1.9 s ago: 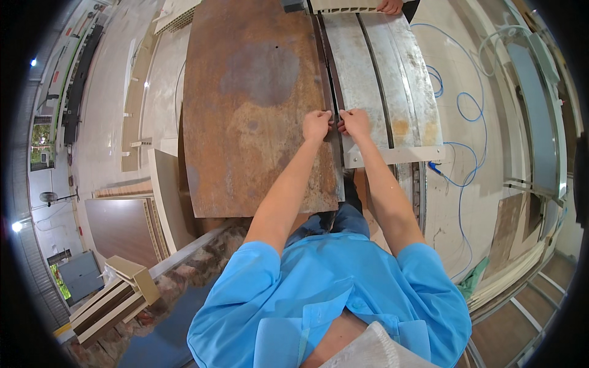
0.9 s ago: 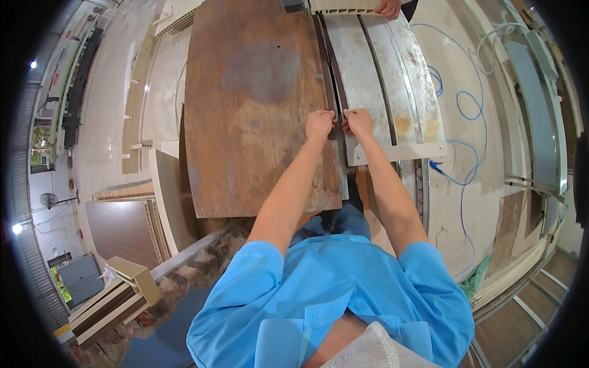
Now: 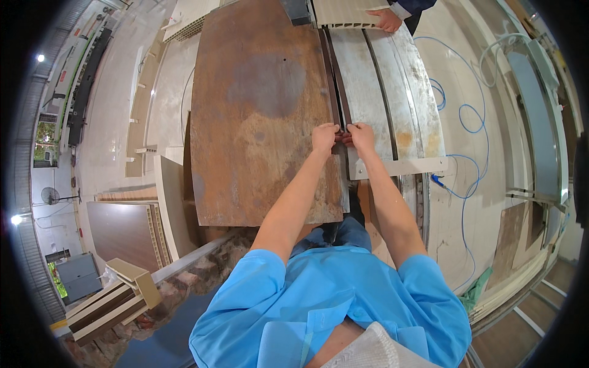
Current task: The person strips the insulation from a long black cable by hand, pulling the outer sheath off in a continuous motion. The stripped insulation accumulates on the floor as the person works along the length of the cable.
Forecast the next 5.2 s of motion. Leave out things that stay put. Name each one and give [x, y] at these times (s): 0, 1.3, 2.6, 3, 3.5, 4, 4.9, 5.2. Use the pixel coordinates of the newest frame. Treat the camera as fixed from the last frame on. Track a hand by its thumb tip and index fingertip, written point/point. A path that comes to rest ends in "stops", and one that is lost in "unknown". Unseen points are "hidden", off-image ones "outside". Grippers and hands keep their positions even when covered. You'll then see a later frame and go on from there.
dark brown edge strip: [330, 79] [330, 79] [330, 79] [329, 74] [324, 64] [327, 68] stops
dark brown edge strip: [340, 79] [340, 79] [339, 79] [340, 69] [337, 59] [339, 66] stops
left hand: [336, 124]/[337, 125] [337, 124]/[338, 128] [336, 123]/[338, 128] [332, 106]/[335, 110] [329, 95]/[331, 99] [330, 101]/[333, 105] [332, 107]/[333, 110] [333, 108]/[335, 112]
right hand: [349, 125]/[347, 128] [348, 124]/[346, 130] [347, 123]/[345, 131] [350, 102]/[349, 111] [349, 91]/[348, 100] [347, 100]/[346, 108] [347, 104]/[345, 112] [347, 105]/[346, 112]

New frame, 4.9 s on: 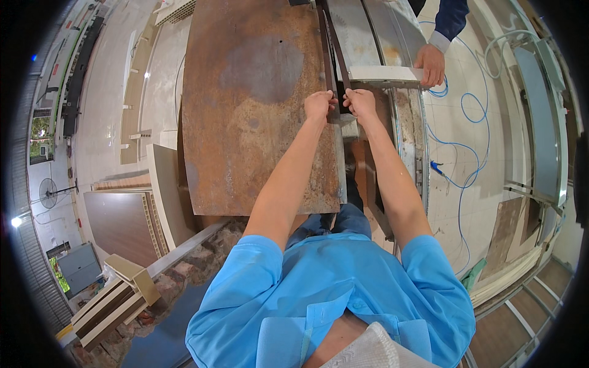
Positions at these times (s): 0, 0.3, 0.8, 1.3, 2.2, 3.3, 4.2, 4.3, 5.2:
left hand: [331, 92]/[333, 95] [332, 93]/[334, 97] [333, 95]/[336, 99] [335, 102]/[338, 105] [335, 97]/[336, 99] [329, 95]/[329, 94] [336, 106]/[336, 107] stops
right hand: [347, 89]/[345, 97] [347, 90]/[346, 97] [344, 94]/[343, 102] [346, 102]/[344, 109] [345, 95]/[345, 102] [347, 89]/[343, 95] [344, 108]/[343, 114] stops

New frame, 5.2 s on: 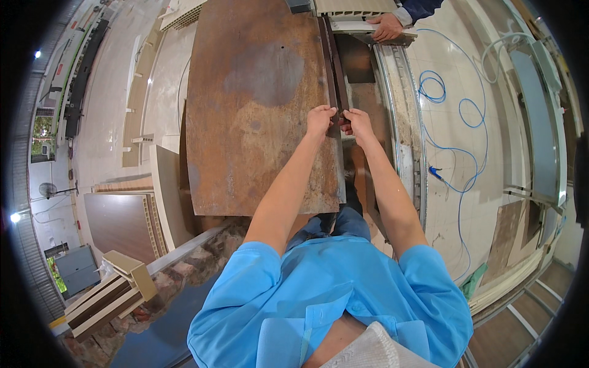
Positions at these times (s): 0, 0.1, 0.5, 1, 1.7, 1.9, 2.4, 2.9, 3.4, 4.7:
dark brown edge strip: [329, 64] [328, 65] [328, 65] [327, 59] [328, 57] [328, 56] [327, 55] [327, 52] [326, 51] [326, 45]
dark brown edge strip: [338, 66] [338, 66] [338, 65] [337, 59] [338, 56] [338, 55] [338, 55] [338, 51] stops
left hand: [334, 107]/[335, 110] [334, 108]/[335, 111] [336, 109]/[335, 112] [333, 100]/[333, 104] [334, 97]/[334, 101] [334, 97]/[334, 100] [333, 97]/[334, 100] [331, 90]/[332, 92] [330, 87]/[330, 89] [330, 77]/[327, 80]
right hand: [345, 111]/[342, 116] [345, 111]/[343, 116] [345, 111]/[343, 116] [344, 101]/[342, 106] [346, 98]/[344, 103] [347, 97]/[343, 102] [347, 98]/[344, 102] [347, 92]/[344, 96] [347, 85]/[344, 91] [347, 78]/[349, 76]

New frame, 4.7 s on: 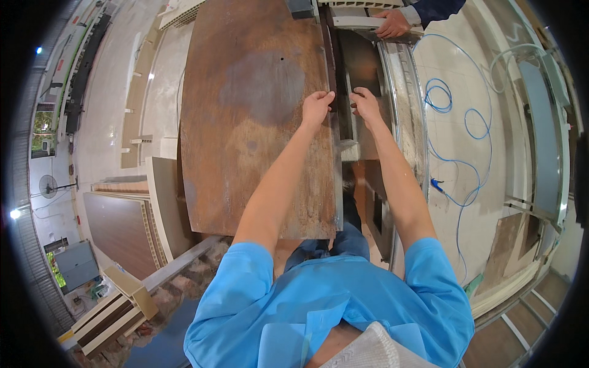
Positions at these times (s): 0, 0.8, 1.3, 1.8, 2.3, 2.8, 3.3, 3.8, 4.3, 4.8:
dark brown edge strip: [329, 57] [328, 55] [326, 58] [328, 63] [328, 64] [329, 74] stops
dark brown edge strip: [341, 61] [337, 54] [340, 56] [339, 59] [339, 60] [341, 70] [342, 74] [343, 76] stops
left hand: [333, 94]/[330, 95] [330, 95]/[331, 97] [328, 98]/[328, 101] [332, 100]/[332, 105] [331, 103]/[331, 107] [332, 118]/[332, 122] [333, 124]/[333, 128] [330, 122]/[329, 126] [330, 122]/[328, 125] [333, 120]/[334, 126]
right hand: [351, 94]/[354, 90] [346, 86]/[343, 88] [347, 90]/[345, 90] [347, 91]/[346, 92] [347, 94]/[345, 94] [349, 108]/[347, 109] [349, 115]/[348, 115] [348, 117]/[347, 123] [350, 121]/[348, 127] [350, 127]/[346, 133]

